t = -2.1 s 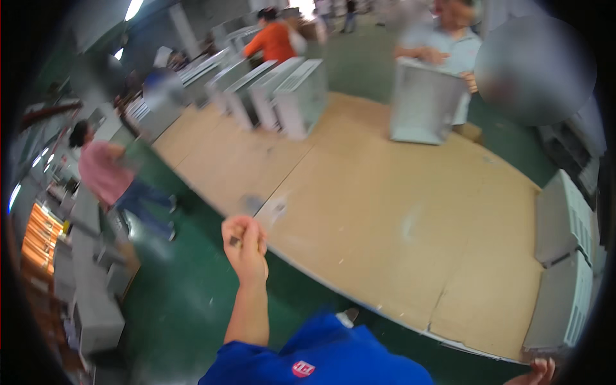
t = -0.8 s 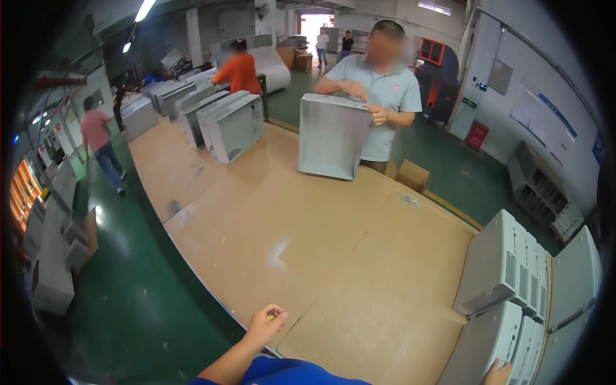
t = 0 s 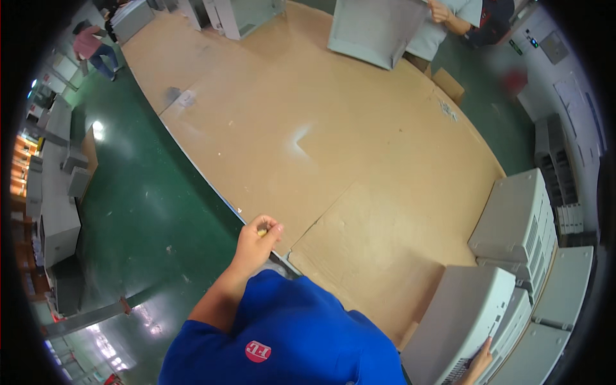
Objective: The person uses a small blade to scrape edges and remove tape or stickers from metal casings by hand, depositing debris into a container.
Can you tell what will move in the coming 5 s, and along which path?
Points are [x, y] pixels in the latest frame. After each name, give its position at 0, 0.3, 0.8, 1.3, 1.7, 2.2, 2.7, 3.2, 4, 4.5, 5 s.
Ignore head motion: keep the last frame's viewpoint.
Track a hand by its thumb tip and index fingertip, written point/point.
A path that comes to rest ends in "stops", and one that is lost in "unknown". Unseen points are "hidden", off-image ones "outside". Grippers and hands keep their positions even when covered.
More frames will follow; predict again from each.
yellow utility knife: [262, 232] [236, 201] [182, 152] [239, 95] [226, 81] [241, 87] [268, 129] [265, 139] [263, 141] [266, 138] [242, 102]
gray vented metal casing: [460, 325] [410, 304] [281, 172] [280, 170] [273, 161] [275, 167] [277, 176] [272, 181] [275, 187] [267, 177] [278, 188]
left hand: [281, 226]/[279, 229] [255, 200]/[253, 201] [183, 130]/[189, 137] [233, 93]/[237, 92] [237, 101]/[240, 89] [238, 84]/[243, 88] [264, 126]/[265, 130] [259, 134]/[257, 135] [261, 143]/[259, 142] [265, 137]/[261, 141] [243, 99]/[246, 109]
right hand: [492, 338]/[478, 350] [451, 325]/[452, 346] [315, 183]/[338, 212] [301, 167]/[324, 182] [279, 150]/[311, 151] [297, 118]/[305, 135] [283, 158]/[304, 180] [279, 165]/[300, 184] [280, 165]/[302, 188] [261, 146]/[272, 144] [277, 148]/[279, 146]

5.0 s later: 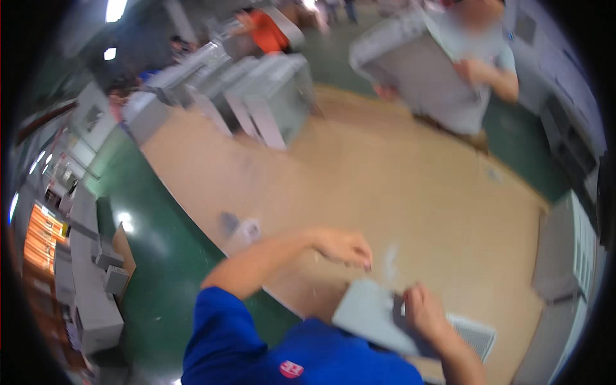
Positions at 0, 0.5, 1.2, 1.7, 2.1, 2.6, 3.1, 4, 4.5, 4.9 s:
yellow utility knife: [364, 264] [377, 282] [374, 281] [365, 263] [322, 271] [296, 242] [270, 233] [247, 225] [319, 283] [329, 286]
gray vented metal casing: [409, 325] [407, 326] [406, 325] [407, 323] [408, 319] [407, 318] [407, 318] [393, 314] [390, 320] [397, 327]
left hand: [368, 264]/[367, 269] [378, 278]/[374, 279] [375, 280]/[371, 279] [366, 266]/[360, 272] [331, 279]/[333, 274] [312, 243]/[316, 241] [296, 257]/[295, 256] [250, 231]/[247, 229] [324, 285]/[323, 285] [347, 296]/[343, 298]
right hand: [407, 297]/[407, 294] [408, 291]/[411, 287] [406, 288]/[409, 287] [384, 291]/[388, 286] [385, 283]/[386, 280] [319, 247]/[320, 242] [307, 267]/[311, 249] [441, 278]/[436, 282] [412, 291]/[420, 305] [401, 306]/[421, 318]

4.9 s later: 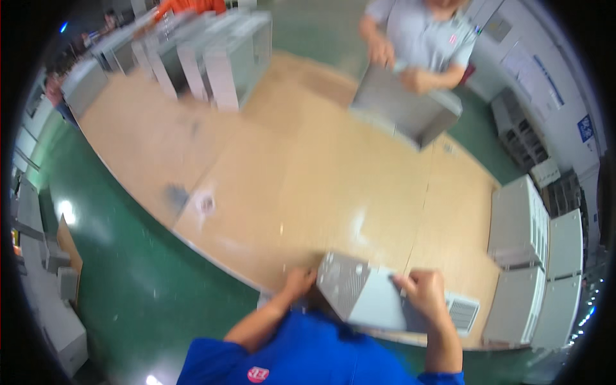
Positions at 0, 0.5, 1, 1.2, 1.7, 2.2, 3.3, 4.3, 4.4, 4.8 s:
yellow utility knife: [300, 262] [319, 265] [330, 269] [319, 268] hidden hidden [190, 281] [341, 290] [345, 293] [351, 293]
gray vented metal casing: [387, 298] [421, 309] [431, 311] [427, 312] [415, 295] [406, 269] [364, 265] [390, 264] stops
left hand: [317, 271]/[312, 273] [332, 267]/[328, 269] [343, 278]/[340, 278] [334, 273]/[332, 274] [311, 244]/[308, 249] [201, 206]/[197, 207] [185, 265]/[187, 262] [351, 281]/[356, 279] [356, 279]/[362, 277] [358, 278]/[362, 278]
right hand: [394, 278]/[412, 287] [453, 303]/[454, 309] [471, 305]/[470, 313] [456, 308]/[461, 310] [470, 296]/[469, 306] [428, 288]/[466, 280] [403, 216]/[392, 217] [412, 289]/[407, 277] [410, 292]/[402, 279] [405, 292]/[395, 279]

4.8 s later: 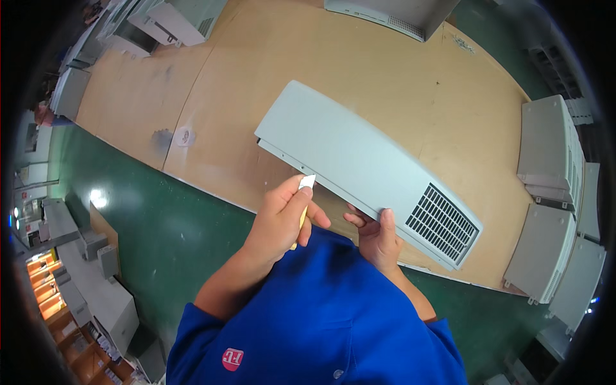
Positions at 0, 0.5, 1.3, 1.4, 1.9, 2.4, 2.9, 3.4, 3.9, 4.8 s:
yellow utility knife: [302, 207] [306, 209] [295, 201] [280, 196] [277, 190] [282, 172] [249, 173] [180, 169] [188, 127] [179, 157]
gray vented metal casing: [368, 171] [369, 176] [363, 167] [361, 167] [359, 166] [360, 166] [341, 186] [277, 198] [314, 160] [367, 140]
left hand: [309, 187]/[322, 187] [308, 184]/[321, 184] [297, 183]/[313, 182] [285, 175]/[300, 171] [280, 167]/[295, 171] [286, 161]/[300, 164] [258, 173]/[270, 167] [185, 163]/[194, 164] [191, 135]/[189, 135] [187, 154]/[186, 154]
right hand: [388, 211]/[377, 190] [384, 208]/[373, 187] [330, 182]/[326, 168] [329, 186]/[324, 173] [322, 184]/[320, 176] [307, 159]/[308, 152] [294, 153]/[296, 150] [188, 171]/[185, 162] [406, 242]/[392, 207] [452, 111]/[447, 107]

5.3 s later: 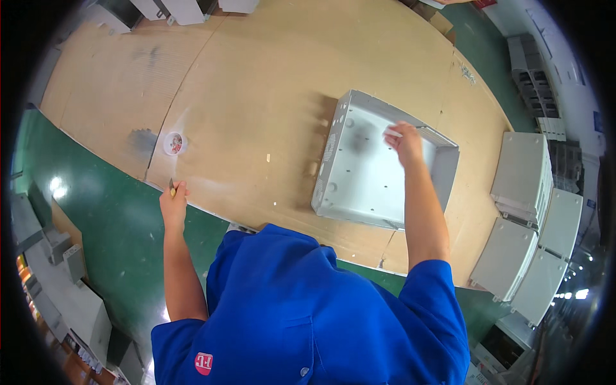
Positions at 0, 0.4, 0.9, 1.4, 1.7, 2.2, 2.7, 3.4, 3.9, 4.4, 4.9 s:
yellow utility knife: [172, 190] [176, 186] [195, 176] [236, 182] [244, 192] [220, 204] [210, 206] [217, 174] hidden hidden hidden
gray vented metal casing: [383, 164] [385, 164] [385, 168] [384, 168] [385, 167] [396, 167] [394, 167] [327, 177] [274, 142] [290, 41] outside
left hand: [183, 182]/[186, 185] [189, 180]/[191, 183] [209, 172]/[210, 175] [250, 181]/[246, 194] [258, 189]/[255, 200] [233, 199]/[235, 210] [220, 198]/[226, 208] [244, 169]/[232, 180] [196, 122]/[198, 107] [181, 75]/[193, 79] [130, 174]/[136, 179]
right hand: [398, 125]/[395, 125] [337, 205]/[335, 203] [438, 222]/[438, 221] [415, 215]/[431, 205] [380, 228]/[386, 230] [422, 185]/[437, 194] [460, 212]/[459, 222] [436, 261]/[430, 258] [392, 264]/[379, 263] [386, 17]/[370, 26] outside

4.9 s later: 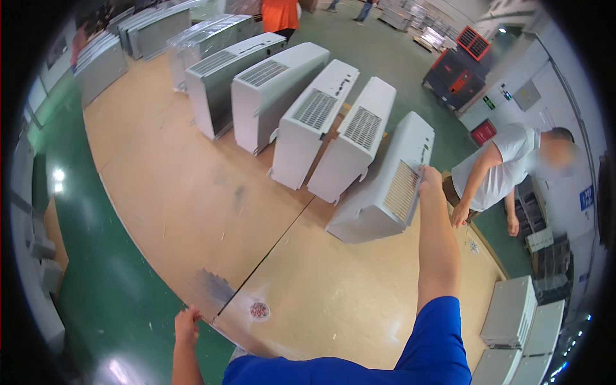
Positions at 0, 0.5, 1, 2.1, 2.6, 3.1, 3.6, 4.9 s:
yellow utility knife: hidden [188, 295] [242, 302] [418, 375] outside outside outside [439, 376]
gray vented metal casing: [496, 368] [496, 368] [496, 368] [496, 368] [495, 368] [486, 372] outside outside
left hand: [193, 305]/[195, 309] [197, 290]/[200, 296] [253, 287]/[253, 294] [427, 367]/[421, 371] outside outside outside [443, 375]/[437, 372]
right hand: [424, 163]/[421, 161] [407, 182]/[417, 185] [397, 376]/[388, 377] outside [502, 368]/[507, 367] [507, 364]/[501, 369] outside [442, 382]/[446, 381]

